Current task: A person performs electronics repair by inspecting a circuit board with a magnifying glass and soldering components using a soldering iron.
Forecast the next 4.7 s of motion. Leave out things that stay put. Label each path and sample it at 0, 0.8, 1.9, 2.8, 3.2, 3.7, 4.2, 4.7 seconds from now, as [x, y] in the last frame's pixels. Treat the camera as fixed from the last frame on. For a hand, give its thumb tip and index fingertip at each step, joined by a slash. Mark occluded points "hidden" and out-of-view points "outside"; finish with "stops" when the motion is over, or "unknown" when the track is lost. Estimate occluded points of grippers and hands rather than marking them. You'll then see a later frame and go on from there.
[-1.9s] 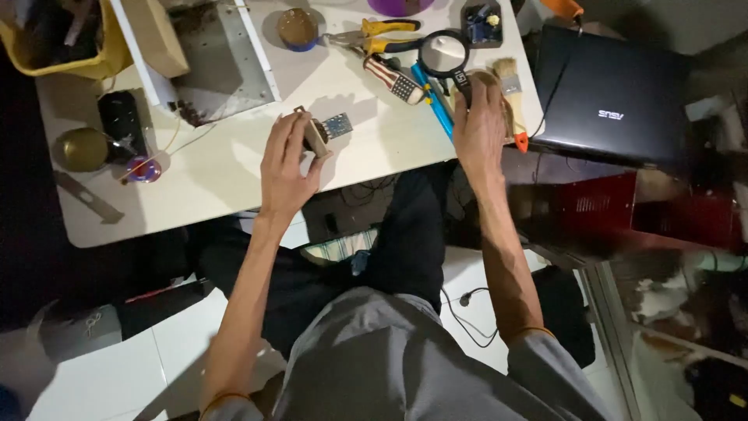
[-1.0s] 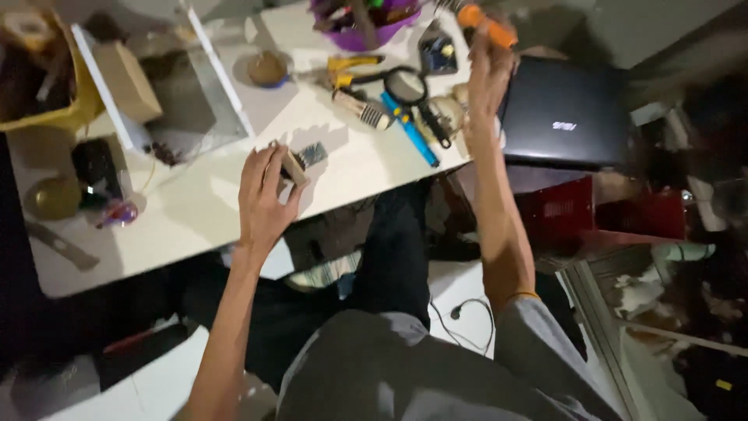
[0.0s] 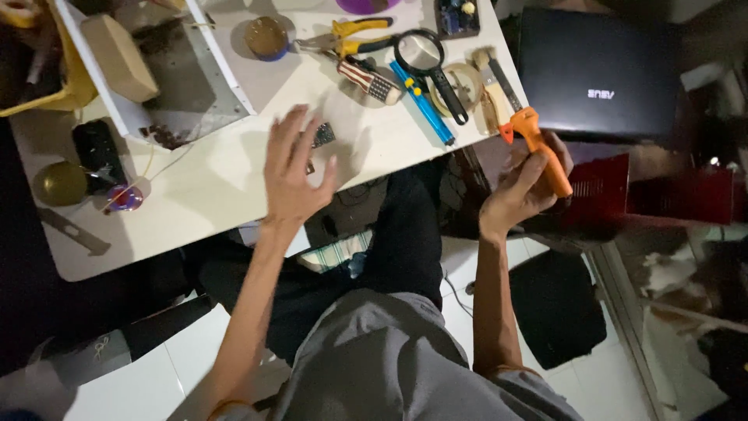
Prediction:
small transformer with circuit board: [316, 140] [316, 140] [316, 140] [327, 150] [328, 142] [310, 151] [317, 155] [317, 155]
orange soldering iron: [532, 136] [551, 151] [510, 148] [489, 157] [505, 136] outside outside outside
blue desoldering pump: [422, 103] [424, 98] [262, 139] [305, 134] [300, 123] [280, 152] [275, 166] [273, 166]
left hand: [336, 155]/[325, 121] [445, 117]/[431, 115] [314, 168]/[282, 152] [336, 171]/[321, 141] [322, 169]/[310, 131] [309, 172]/[295, 127] [310, 163]/[287, 133] [308, 157]/[290, 151]
right hand: [549, 155]/[550, 141] [566, 169]/[570, 151] [526, 166]/[538, 155] [503, 173]/[507, 155] [517, 146]/[519, 128] [562, 5]/outside outside/[498, 7] [488, 20]/outside

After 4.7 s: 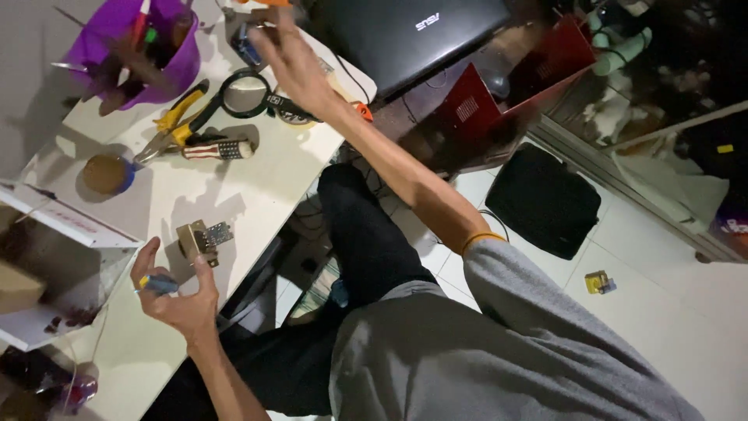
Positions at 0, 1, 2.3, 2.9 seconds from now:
orange soldering iron: [267, 2] outside stops
red metal cover: [514, 88] [519, 84] [565, 16] [560, 13]
left hand: [191, 252]/[169, 259] [193, 258]/[160, 257] [190, 261]/[161, 247] [183, 257]/[156, 247]
right hand: [256, 36]/outside [499, 113]/[500, 105] [599, 17]/[596, 17] [601, 27]/[600, 20]

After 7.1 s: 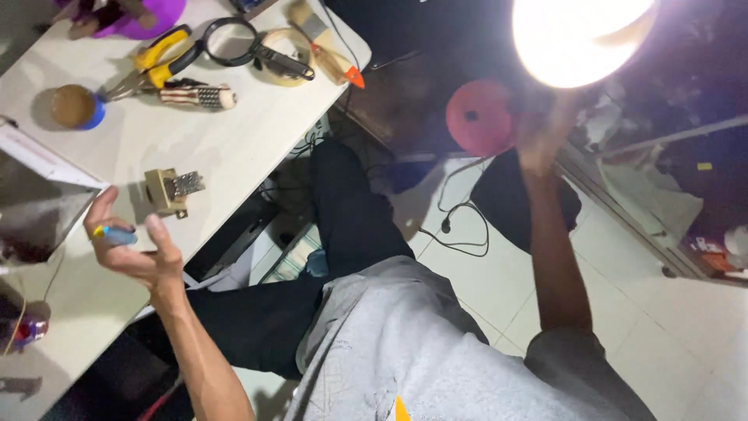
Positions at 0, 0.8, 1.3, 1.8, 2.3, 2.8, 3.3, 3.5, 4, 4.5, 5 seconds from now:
small transformer with circuit board: [168, 189] [168, 189] [168, 189] [166, 187] [183, 165] [224, 142] stops
blue desoldering pump: [116, 235] [133, 215] [133, 217] [134, 173] [128, 159] [170, 134] stops
red desk lamp: [549, 58] [467, 53] [466, 52] [454, 42] [460, 50] [453, 52] stops
left hand: [149, 215]/[128, 215] [174, 208]/[134, 185] [174, 207]/[133, 182] [190, 214]/[143, 171] [205, 182]/[168, 161] [244, 162]/[205, 134] [243, 161]/[201, 146] stops
right hand: [539, 99]/[552, 86] [469, 74]/[489, 57] [469, 76]/[479, 62] [461, 92]/[470, 72] [461, 95]/[493, 67] [355, 162]/[352, 150] [259, 140]/[250, 116] [256, 139]/[251, 119] [255, 139]/[251, 121] [254, 141]/[255, 124] [261, 137]/[253, 122]

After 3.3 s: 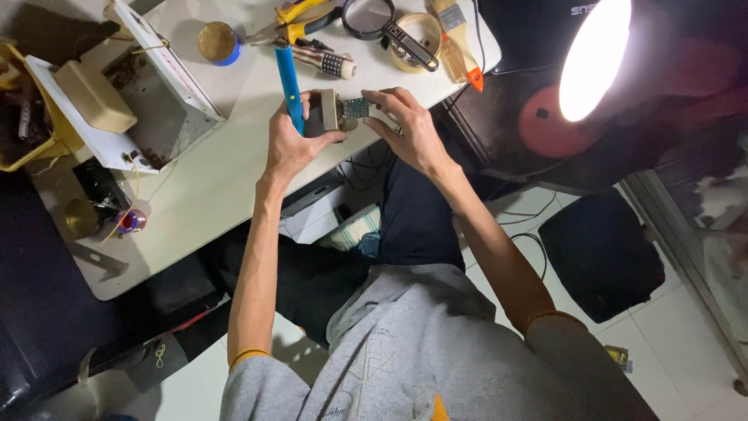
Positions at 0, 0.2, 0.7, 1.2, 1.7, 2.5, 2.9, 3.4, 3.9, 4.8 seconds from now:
blue desoldering pump: [290, 90] [291, 88] [289, 91] [288, 89] [291, 88] [243, 94] [238, 95] [292, 88] [293, 85] [282, 89]
left hand: [343, 134]/[311, 110] [344, 134]/[311, 106] [343, 137]/[311, 104] [342, 134]/[313, 104] [342, 135]/[311, 106] [295, 113]/[297, 114] [239, 107]/[269, 118] [336, 145]/[308, 110] [346, 136]/[312, 102] [340, 143]/[301, 127]
right hand: [365, 119]/[365, 94] [364, 118]/[365, 98] [363, 118]/[366, 100] [362, 119]/[368, 103] [369, 117]/[367, 101] [385, 136]/[386, 113] [404, 147]/[404, 171] [377, 179]/[383, 198] [409, 102]/[401, 126] [555, 142]/[625, 130]

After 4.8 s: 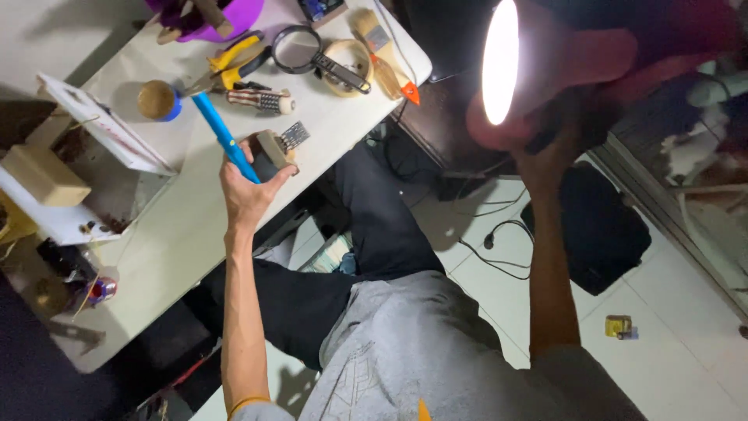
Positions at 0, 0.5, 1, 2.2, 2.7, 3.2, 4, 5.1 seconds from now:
small transformer with circuit board: [276, 146] [274, 149] [273, 153] [269, 154] [264, 153] [274, 161] [267, 159] [267, 159]
orange soldering iron: hidden hidden hidden hidden hidden outside [338, 3] [378, 167]
blue desoldering pump: [226, 138] [224, 141] [223, 143] [228, 152] [243, 165] [234, 159] [229, 160] [187, 141]
red desk lamp: [526, 80] [523, 82] [514, 81] [506, 82] stops
left hand: [294, 177]/[252, 169] [290, 177]/[251, 173] [289, 176]/[254, 165] [287, 169]/[250, 146] [283, 167]/[242, 144] [288, 175]/[255, 147] [268, 177]/[245, 143] [174, 149]/[188, 124]
right hand: [504, 137]/[564, 115] [481, 146]/[531, 108] [475, 148]/[530, 113] [342, 158]/[339, 152] [348, 173]/[346, 169] [314, 6]/outside [337, 19]/[352, 11] [383, 175]/[381, 158]

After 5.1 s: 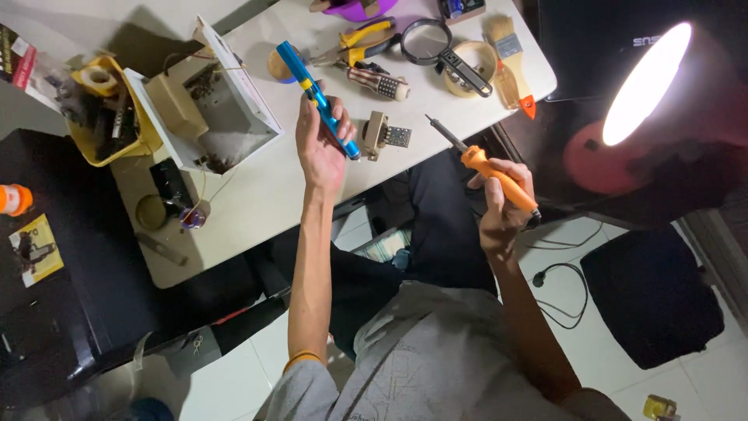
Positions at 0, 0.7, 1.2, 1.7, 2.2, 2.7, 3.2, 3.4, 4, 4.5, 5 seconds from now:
orange soldering iron: [485, 167] [474, 179] [475, 177] [471, 175] [463, 173] [459, 173] [460, 173] [458, 174] stops
blue desoldering pump: [318, 99] [355, 63] [362, 66] [372, 71] [375, 71] [376, 75] [377, 79] [377, 82] [376, 82] [375, 75] [376, 74]
left hand: [307, 103]/[322, 84] [341, 57]/[363, 58] [349, 57]/[367, 57] [361, 57]/[378, 57] [363, 58]/[379, 63] [361, 58]/[382, 61] [363, 60]/[384, 63] [364, 60]/[384, 65] [364, 61]/[383, 71] [364, 58]/[383, 61] [365, 60]/[382, 70]
right hand: [492, 176]/[493, 159] [480, 185]/[480, 174] [479, 184]/[478, 173] [477, 182]/[476, 171] [466, 179]/[467, 169] [463, 179]/[463, 170] [464, 179]/[464, 169] [461, 179]/[462, 170] [458, 182]/[459, 172] stops

